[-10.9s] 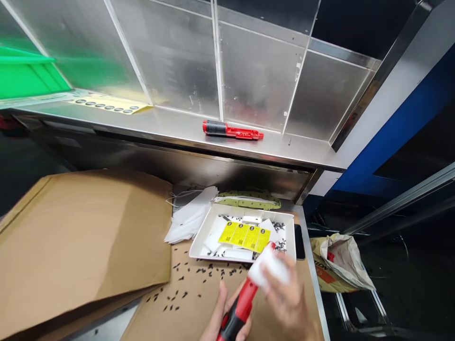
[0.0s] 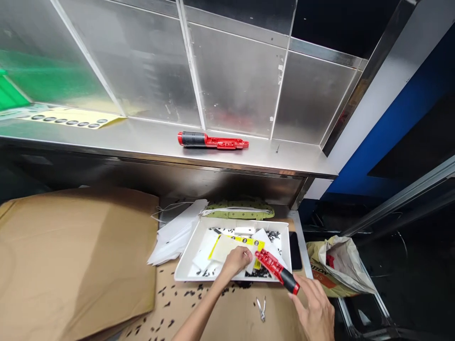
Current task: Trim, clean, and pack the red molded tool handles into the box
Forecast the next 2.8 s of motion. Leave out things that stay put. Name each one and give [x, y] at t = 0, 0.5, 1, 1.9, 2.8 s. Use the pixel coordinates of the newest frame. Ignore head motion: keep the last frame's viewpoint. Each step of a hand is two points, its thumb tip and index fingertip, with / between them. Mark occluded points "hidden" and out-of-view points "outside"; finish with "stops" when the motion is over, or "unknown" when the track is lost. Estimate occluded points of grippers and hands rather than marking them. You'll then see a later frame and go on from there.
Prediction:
red tool handle with black grip: [277, 270] [284, 272] [273, 274] [260, 267] outside
white protective sleeve: [229, 250] [239, 244] [243, 245] [250, 261] outside
left hand: [255, 255]/[252, 255] [266, 256]/[262, 256] [266, 253]/[263, 258] [229, 265]/[241, 268] [196, 337]/outside
right hand: [292, 293]/[293, 278] [301, 289]/[296, 277] [290, 287]/[285, 274] [278, 290]/[283, 280] [231, 335]/outside

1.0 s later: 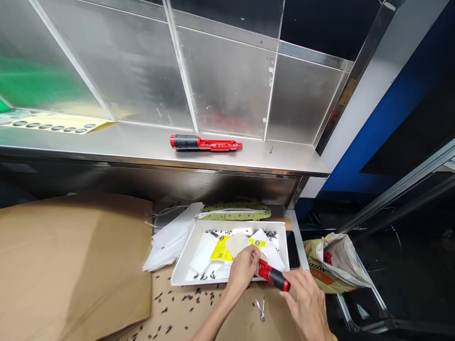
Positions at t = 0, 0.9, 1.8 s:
red tool handle with black grip: [270, 273] [257, 266] outside
white protective sleeve: [240, 246] [247, 261] outside
left hand: [263, 253]/[261, 257] [226, 266]/[238, 268] [194, 340]/outside
right hand: [288, 284]/[283, 272] [276, 288]/[280, 278] [230, 335]/outside

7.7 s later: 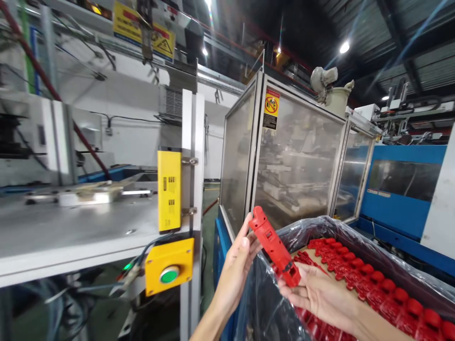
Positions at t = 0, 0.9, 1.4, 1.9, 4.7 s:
red molded handle shell: [274, 246] [17, 334] outside [79, 191] hidden
left hand: [247, 233]/[248, 215] outside unknown
right hand: [295, 272]/[282, 270] outside/[103, 325] outside/[24, 213] [77, 202]/[96, 196] [318, 260]/[321, 261]

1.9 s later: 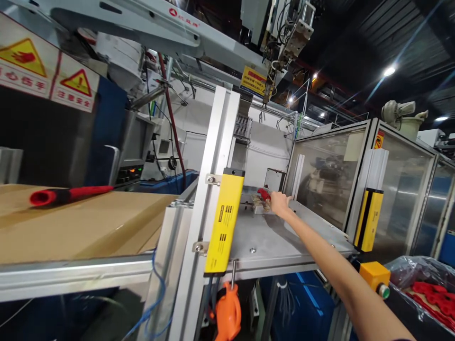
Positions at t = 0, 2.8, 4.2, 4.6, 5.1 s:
red molded handle shell: hidden [431, 291] outside outside outside
red molded handle shell: hidden [433, 302] [433, 302] [431, 295] [448, 285]
right hand: [267, 203]/[271, 200] [442, 296]/[443, 298] outside [445, 306]/[441, 300] outside/[443, 299]

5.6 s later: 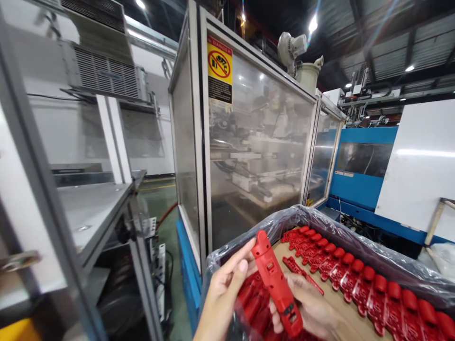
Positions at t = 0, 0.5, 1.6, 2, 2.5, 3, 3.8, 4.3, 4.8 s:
red molded handle shell: [277, 283] [276, 295] [269, 302] [296, 257] [309, 268] [313, 270] stops
red molded handle shell: hidden hidden hidden hidden hidden hidden [267, 254] [282, 280] [310, 282]
left hand: [249, 257]/[253, 239] [245, 268]/[251, 247] [252, 263]/[257, 240] [258, 267]/[258, 246] [261, 274]/[263, 258] [230, 266]/[222, 255] [250, 260]/[247, 246] [276, 296]/[284, 270] [275, 311]/[279, 279]
right hand: [286, 278]/[271, 292] [288, 287]/[272, 298] [285, 307]/[267, 305] [306, 258]/[300, 252] [314, 268]/[318, 267] [258, 253]/[263, 248] [280, 232]/[280, 226] [294, 243]/[291, 232] [292, 245]/[286, 241]

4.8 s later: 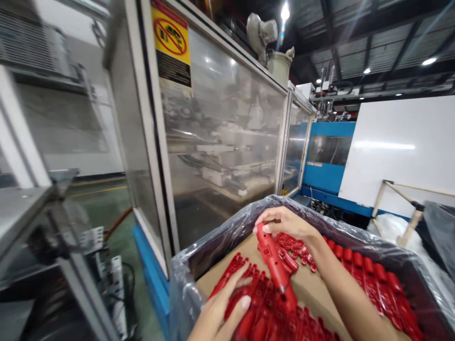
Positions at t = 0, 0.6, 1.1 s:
red molded handle shell: [275, 265] [327, 303] [327, 303]
left hand: [246, 300]/[251, 269] [209, 269]/[209, 257] [204, 270]/[204, 259]
right hand: [261, 235]/[256, 233] [269, 257]/[270, 254] unknown

